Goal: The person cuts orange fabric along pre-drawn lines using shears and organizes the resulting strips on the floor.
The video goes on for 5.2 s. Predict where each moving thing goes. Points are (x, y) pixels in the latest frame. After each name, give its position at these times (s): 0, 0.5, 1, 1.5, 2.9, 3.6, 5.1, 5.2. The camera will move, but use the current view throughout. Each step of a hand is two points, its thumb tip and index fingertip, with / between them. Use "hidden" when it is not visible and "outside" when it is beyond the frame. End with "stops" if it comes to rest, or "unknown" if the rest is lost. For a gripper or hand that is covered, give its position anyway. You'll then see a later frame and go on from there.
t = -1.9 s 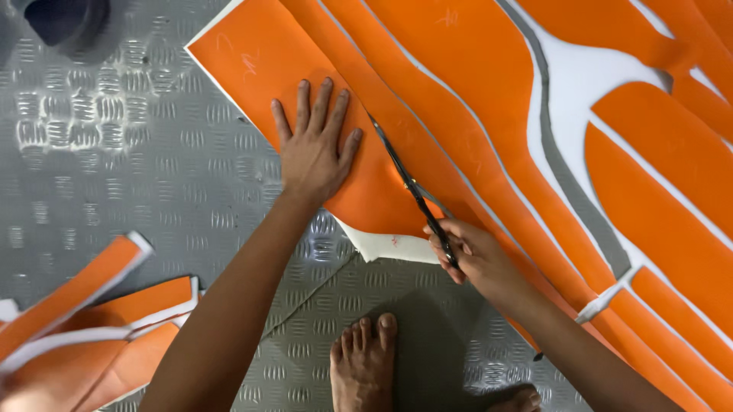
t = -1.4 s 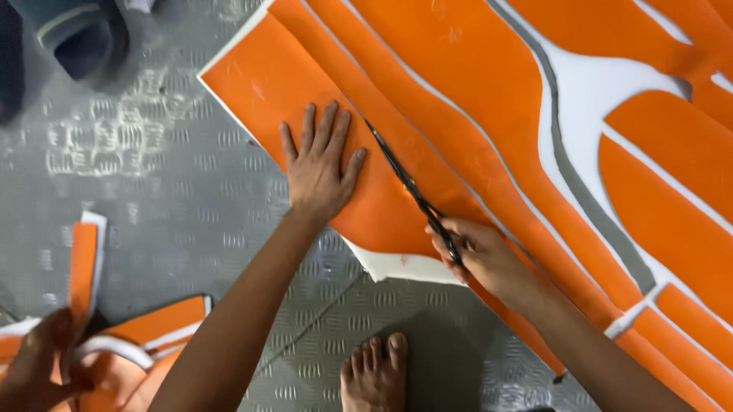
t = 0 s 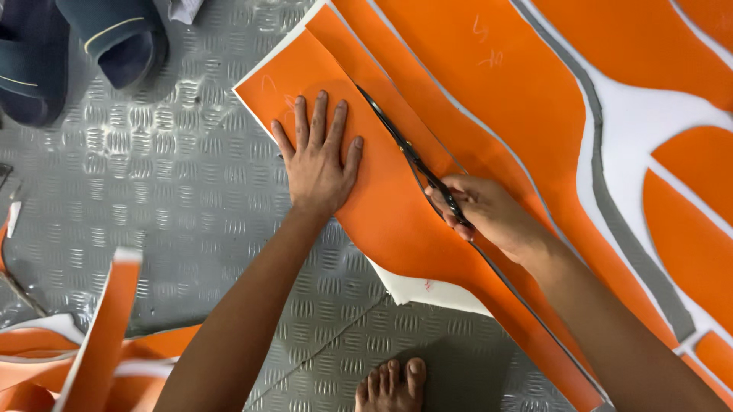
black metal shears: (415, 158) (392, 129) (367, 104) (339, 78) outside outside outside outside
left hand: (359, 142)/(340, 104) (358, 144)/(338, 105) (357, 146)/(336, 108) (353, 147)/(330, 110) (617, 279)/(636, 240) (626, 287)/(650, 249) (628, 297)/(647, 265) (627, 297)/(646, 265)
right hand: (435, 186)/(449, 212) (414, 159)/(423, 181) (386, 137)/(397, 156) (353, 110)/(369, 129) outside outside outside outside

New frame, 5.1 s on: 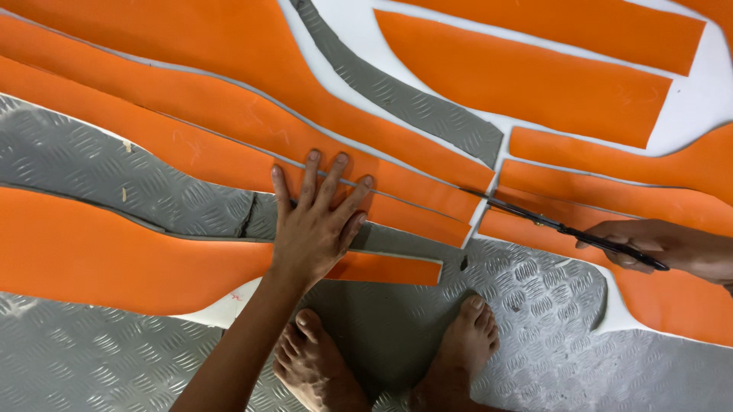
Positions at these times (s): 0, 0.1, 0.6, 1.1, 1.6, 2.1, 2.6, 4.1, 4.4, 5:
black metal shears: (561, 228) (559, 227) (532, 216) (496, 205) (463, 186) (449, 175) (424, 167) (373, 155) (375, 147) (336, 123)
left hand: (365, 215)/(368, 179) (365, 216)/(368, 179) (364, 218)/(367, 180) (357, 216)/(359, 180) (353, 217)/(349, 184) (355, 216)/(350, 181) (355, 215)/(351, 181) (344, 214)/(336, 175) (253, 118)/(217, 78) (251, 112)/(215, 73)
right hand: (614, 251)/(580, 243) (610, 250)/(578, 242) (589, 242)/(561, 230) (554, 233)/(534, 226) (514, 209)/(494, 199) (499, 195)/(474, 187) (475, 194)/(453, 182) (419, 178)/(400, 174) (419, 177)/(402, 176) (387, 145)/(372, 149)

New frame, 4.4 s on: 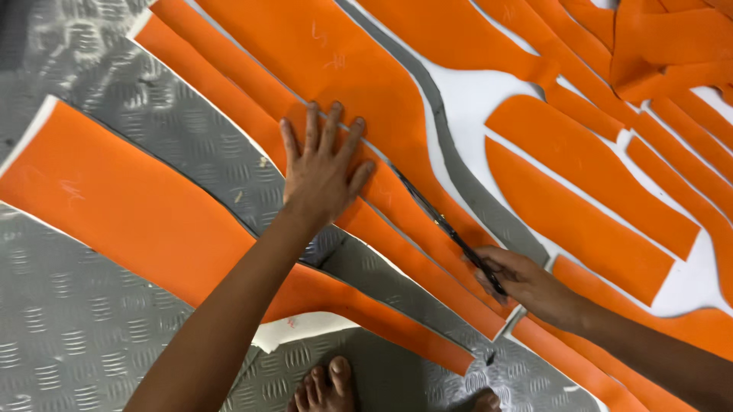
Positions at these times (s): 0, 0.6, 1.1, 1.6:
black metal shears: (451, 231) (431, 197) (429, 183) (422, 154)
left hand: (372, 164)/(361, 120) (373, 158)/(359, 115) (361, 153)/(352, 119) (341, 135)/(326, 101)
right hand: (483, 275)/(464, 265) (468, 236)/(450, 232) (457, 216)/(441, 212) (457, 191)/(441, 183)

